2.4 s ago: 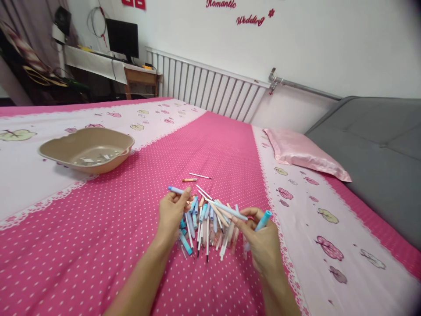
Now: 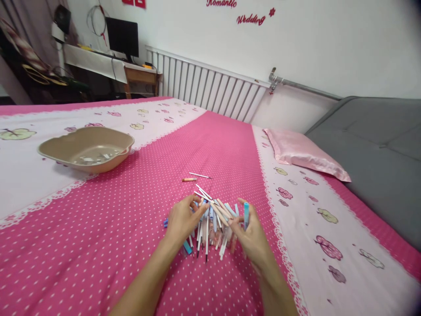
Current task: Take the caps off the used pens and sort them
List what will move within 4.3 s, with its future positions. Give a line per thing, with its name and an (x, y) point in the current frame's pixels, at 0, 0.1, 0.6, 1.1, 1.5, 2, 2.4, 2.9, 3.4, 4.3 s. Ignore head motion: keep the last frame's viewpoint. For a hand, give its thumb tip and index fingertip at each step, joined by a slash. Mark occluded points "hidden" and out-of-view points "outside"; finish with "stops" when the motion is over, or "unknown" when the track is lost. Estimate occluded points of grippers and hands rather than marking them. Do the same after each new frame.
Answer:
pale pen cap with turquoise end: hidden (238, 215) (205, 199) (205, 191) (202, 190) (200, 189) (198, 188) (197, 187) (184, 182) hidden
pale blue pen body: hidden (238, 232) (220, 221) (220, 216) (217, 212) (218, 211) (218, 211) (217, 210) (221, 210) (221, 212)
left hand: (210, 205)/(204, 204) (221, 216)/(218, 214) (219, 204)/(218, 210) (215, 203)/(221, 200) (213, 202)/(218, 201) (212, 200)/(216, 199) (211, 198)/(214, 197) (208, 196)/(211, 194) (198, 189)/(200, 188) (205, 204)/(197, 213)

